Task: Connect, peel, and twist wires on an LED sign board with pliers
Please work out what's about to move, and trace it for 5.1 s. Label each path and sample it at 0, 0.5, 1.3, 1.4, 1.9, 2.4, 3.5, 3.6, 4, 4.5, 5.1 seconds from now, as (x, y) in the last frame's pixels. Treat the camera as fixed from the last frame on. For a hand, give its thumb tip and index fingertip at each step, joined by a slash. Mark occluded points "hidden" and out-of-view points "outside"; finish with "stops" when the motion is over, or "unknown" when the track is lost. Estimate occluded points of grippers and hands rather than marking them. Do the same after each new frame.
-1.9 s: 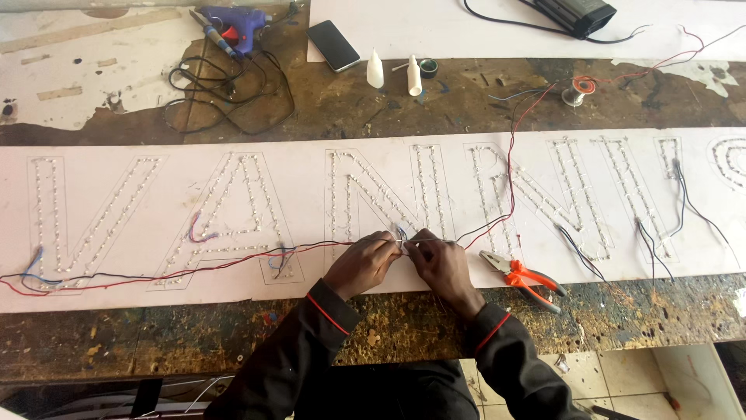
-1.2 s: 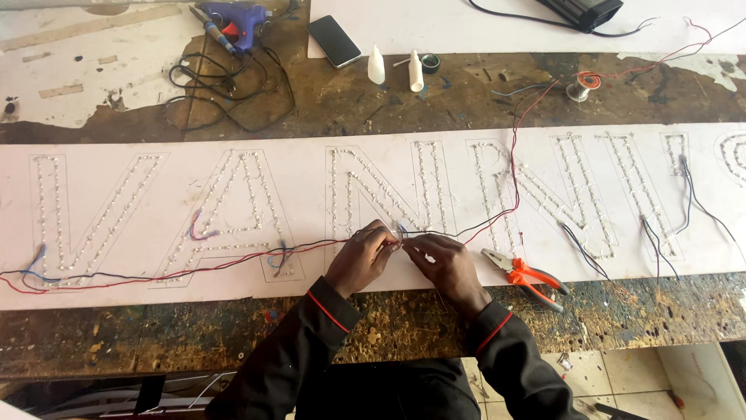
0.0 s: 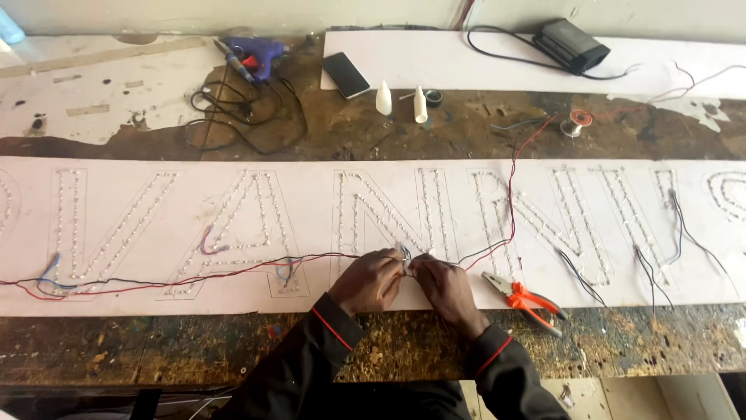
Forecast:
long red and black wire pair: (407, 264) (408, 264) (403, 265) (405, 262) (409, 271) (407, 269) (405, 272) (408, 273) (413, 276) stops
left hand: (403, 278)/(402, 278) (402, 277)/(408, 274) (401, 263)/(409, 260) (402, 263)/(406, 261) (402, 271)/(407, 264) (406, 304)/(405, 256) (398, 279)/(402, 274) (402, 278)/(405, 272) (405, 279)/(405, 278) stops
right hand: (414, 268)/(411, 271) (414, 263)/(417, 269) (418, 271)/(404, 270) (417, 272)/(406, 270) (420, 280)/(417, 279) (411, 283)/(408, 274) (406, 278)/(408, 276) (409, 278)/(410, 275) (419, 281)/(418, 281) stops

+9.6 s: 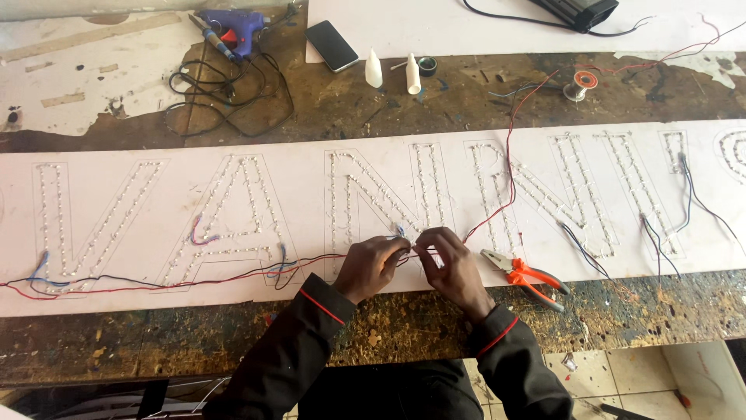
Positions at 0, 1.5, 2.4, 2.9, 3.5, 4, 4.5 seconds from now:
left hand: (402, 248)/(410, 244) (410, 252)/(408, 247) (404, 247)/(409, 248) (412, 258)/(413, 251) (408, 248)/(408, 250) (406, 242)/(410, 251) (408, 255)/(400, 257)

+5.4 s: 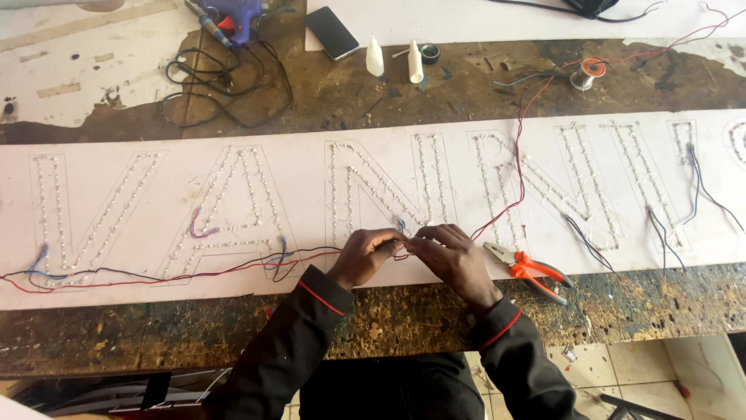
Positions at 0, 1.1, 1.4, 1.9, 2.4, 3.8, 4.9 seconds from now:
long red and black wire pair: (407, 243) (413, 243) (405, 239) (405, 241) (407, 242) (405, 242) (402, 257)
left hand: (403, 240)/(410, 242) (397, 244)/(407, 240) (396, 240)/(402, 236) (394, 244)/(404, 243) (397, 244)/(403, 243) (397, 239)/(400, 238) (384, 263)/(394, 263)
right hand: (413, 247)/(412, 246) (421, 234)/(413, 227) (410, 241)/(406, 240) (410, 245)/(409, 244) (412, 245)/(410, 240) (416, 240)/(411, 236) (421, 265)/(416, 265)

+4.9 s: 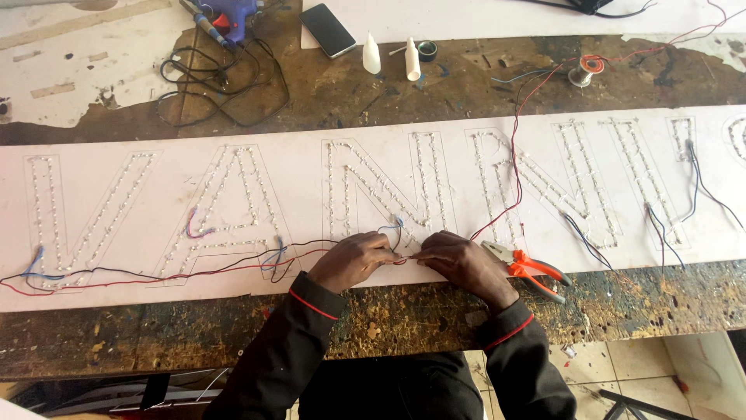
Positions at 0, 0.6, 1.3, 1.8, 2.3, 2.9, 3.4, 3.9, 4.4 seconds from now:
white LED letter sign board: (378, 201) (378, 201) (378, 201) (378, 201) (372, 211) (366, 223) (346, 208) (362, 204) (362, 204)
orange-handled pliers: (526, 266) (526, 266) (524, 260) (482, 267) (484, 280) (454, 292) (400, 268) (446, 271) (460, 269)
long red and black wire pair: (408, 257) (416, 255) (421, 254) (421, 254) (421, 254) (421, 254) (421, 254) (462, 225) (545, 213)
left hand: (385, 261)/(396, 261) (401, 263)/(404, 240) (437, 280)/(426, 222) (455, 204)/(463, 173) (456, 156)/(445, 132) (433, 144)/(433, 135) (397, 134)/(397, 128) (434, 224)/(418, 197) (442, 238)/(451, 232)
right hand: (423, 264)/(419, 263) (433, 262)/(431, 242) (481, 252)/(493, 239) (455, 273)/(459, 248) (457, 294)/(475, 262) (436, 304)/(448, 276) (385, 277)/(395, 257) (428, 284)/(435, 258) (451, 234)/(456, 223)

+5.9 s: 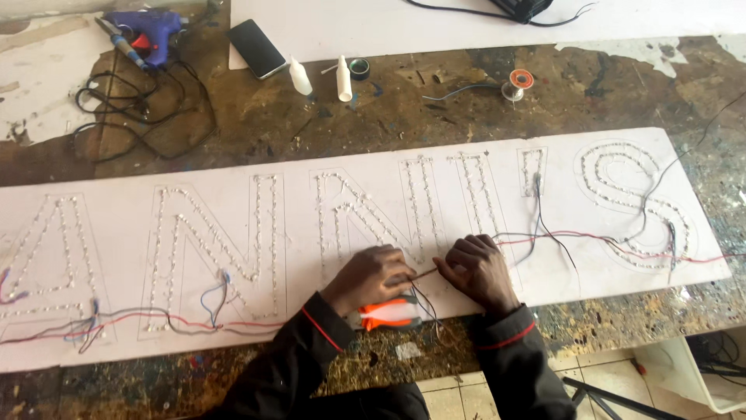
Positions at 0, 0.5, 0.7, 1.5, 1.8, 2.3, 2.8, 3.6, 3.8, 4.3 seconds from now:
orange-handled pliers: (380, 314) (380, 314) (380, 314) (380, 314) (390, 313) (435, 315) (442, 302) (429, 308) (428, 308) (423, 304)
long red and black wire pair: (424, 273) (406, 217) (399, 214) (390, 364) (408, 362) (377, 367) (385, 388) outside outside outside
left hand: (409, 290)/(404, 279) (408, 281)/(411, 275) (405, 275)/(404, 272) (378, 283)/(399, 273) (381, 282)/(401, 267) (378, 266)/(392, 264) (393, 265)/(391, 263) (402, 277)/(409, 266) (395, 273)/(409, 258) (399, 278)/(406, 260)
right hand: (434, 261)/(453, 269) (443, 243)/(457, 261) (435, 240)/(452, 254) (407, 310)/(409, 292) (381, 332)/(386, 321) (460, 326)/(455, 339) (442, 321)/(435, 322) (433, 322)/(439, 336) (432, 325)/(437, 339) (426, 322)/(420, 312)

